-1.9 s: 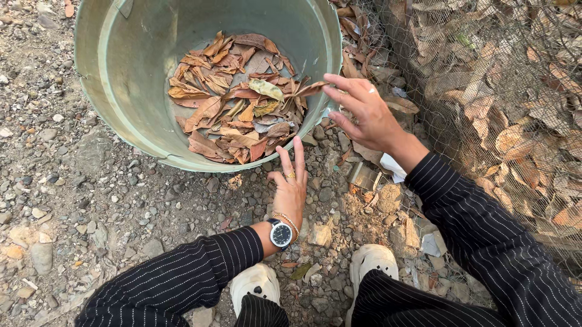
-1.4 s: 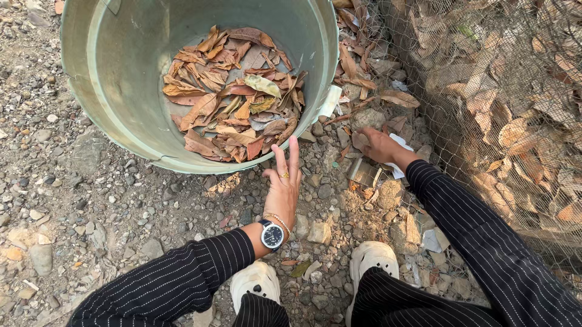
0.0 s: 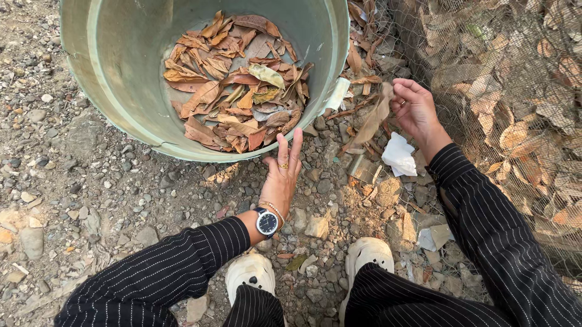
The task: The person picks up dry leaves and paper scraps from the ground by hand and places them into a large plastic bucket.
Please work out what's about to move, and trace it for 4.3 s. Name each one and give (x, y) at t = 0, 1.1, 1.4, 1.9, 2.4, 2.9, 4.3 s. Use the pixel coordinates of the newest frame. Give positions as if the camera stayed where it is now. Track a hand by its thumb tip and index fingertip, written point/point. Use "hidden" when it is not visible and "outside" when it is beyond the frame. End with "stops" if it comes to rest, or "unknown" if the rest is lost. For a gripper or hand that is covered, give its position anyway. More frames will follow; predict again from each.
broad grey-brown leaf: (374, 118) (272, 81) stops
small tan leaf: hidden (349, 147) (347, 148) (357, 80) (314, 79) (303, 103) (303, 103)
small orange leaf: hidden hidden hidden hidden hidden (344, 143) (336, 45)
right hand: (398, 85)/(397, 81) (357, 151)/(345, 133) (352, 151)/(346, 131) (376, 81)/(368, 71) (329, 95)/(315, 76) (356, 139)/(345, 135) (363, 62)/(351, 38)

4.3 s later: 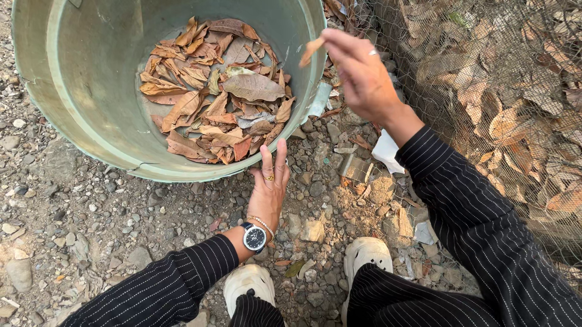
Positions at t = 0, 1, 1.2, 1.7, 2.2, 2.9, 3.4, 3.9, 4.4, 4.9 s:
thin reddish leaf: (361, 142) (361, 142) (369, 136) (317, 80) hidden hidden hidden hidden hidden hidden
long tan-brown leaf: hidden hidden hidden hidden hidden (392, 104) (356, 53) (311, 79) (294, 72) (294, 72)
left hand: (270, 178)/(276, 156) (272, 178)/(279, 155) (274, 177)/(282, 155) (273, 178)/(280, 155) (274, 177)/(281, 153) (276, 170)/(284, 146) (279, 172)/(290, 148) (281, 167)/(288, 145) stops
right hand: (341, 66)/(326, 42) (367, 148)/(365, 146) (369, 138)/(380, 137) (339, 77)/(335, 93) (376, 96)/(378, 98) (388, 100)/(389, 108) (365, 45)/(359, 67) (332, 77)/(319, 68) (393, 123)/(382, 114) (384, 128)/(379, 125)

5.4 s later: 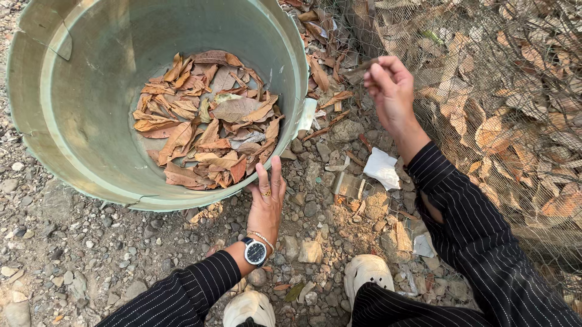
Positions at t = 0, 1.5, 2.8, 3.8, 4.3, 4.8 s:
slender brown leaf: (355, 157) (355, 157) (355, 157) (366, 143) (368, 119) (372, 102)
right hand: (375, 68)/(375, 66) (372, 139)/(382, 135) (363, 154)/(360, 154) (375, 144)/(366, 139) (375, 100)/(367, 89) (371, 85)/(368, 75)

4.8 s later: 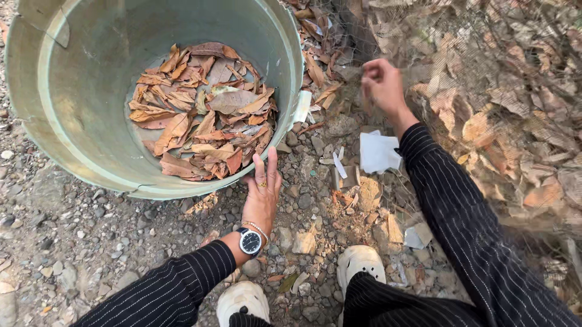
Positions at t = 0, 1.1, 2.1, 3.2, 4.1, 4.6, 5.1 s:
large green plastic bucket: (155, 86) (155, 86) (155, 86) (182, 68) outside outside outside
slender brown leaf: (367, 96) (263, 114) hidden hidden hidden hidden hidden
curled tan leaf: hidden hidden hidden hidden hidden (285, 113) outside
left hand: (267, 185)/(271, 163) (267, 185)/(270, 162) (269, 186)/(272, 162) (263, 174)/(265, 161) (196, 90)/(192, 73) (208, 69)/(213, 48) (226, 56)/(225, 40)
right hand: (366, 79)/(364, 69) (305, 32)/(304, 10) (314, 129)/(310, 132) (319, 90)/(310, 83) (282, 113)/(284, 110) (284, 127)/(283, 125) outside

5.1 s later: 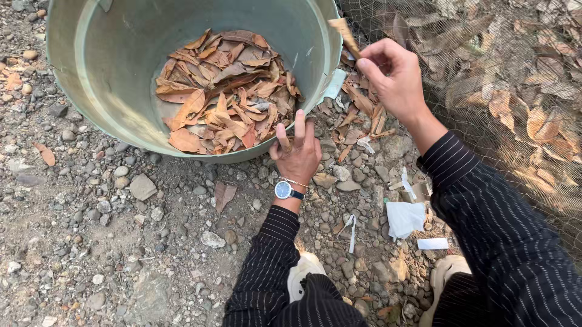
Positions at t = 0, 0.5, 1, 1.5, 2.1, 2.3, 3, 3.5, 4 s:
flat pinkish-brown leaf: (224, 194) (224, 194) (224, 198) (271, 185) (296, 95) (276, 118) stops
small brown leaf: hidden hidden (291, 142) (291, 142) (310, 132) (341, 114) hidden hidden hidden
left hand: (310, 136)/(308, 123) (299, 161)/(309, 154) (233, 214)/(226, 204) (275, 205)/(283, 184) (320, 123)/(319, 84) (335, 139)/(317, 101) (315, 153)/(311, 122) (314, 150)/(310, 124) (311, 151)/(310, 125)
right hand: (361, 64)/(363, 60) (361, 87)/(363, 71) (337, 142)/(331, 137) (313, 152)/(302, 143) (329, 135)/(318, 132) (356, 110)/(346, 111) (371, 70)/(358, 63) (369, 130)/(357, 125) (373, 121)/(365, 114)

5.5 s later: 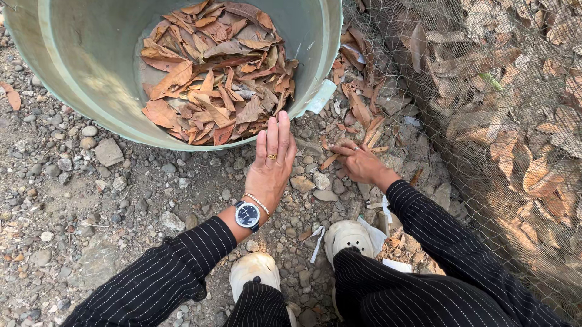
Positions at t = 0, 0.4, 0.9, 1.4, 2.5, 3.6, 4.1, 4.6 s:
narrow orange leaf: (329, 161) (329, 144) (379, 69) (318, 35) hidden hidden hidden hidden
long orange-tan leaf: hidden hidden (372, 136) (372, 136) (372, 136) (372, 136) (373, 132) (397, 56)
right hand: (341, 171)/(337, 162) (341, 161)/(336, 148) (390, 84)/(373, 83) (352, 61)/(327, 55) (365, 138)/(351, 124) (373, 130)/(362, 127) (377, 145)/(365, 139) (384, 85)/(374, 78)

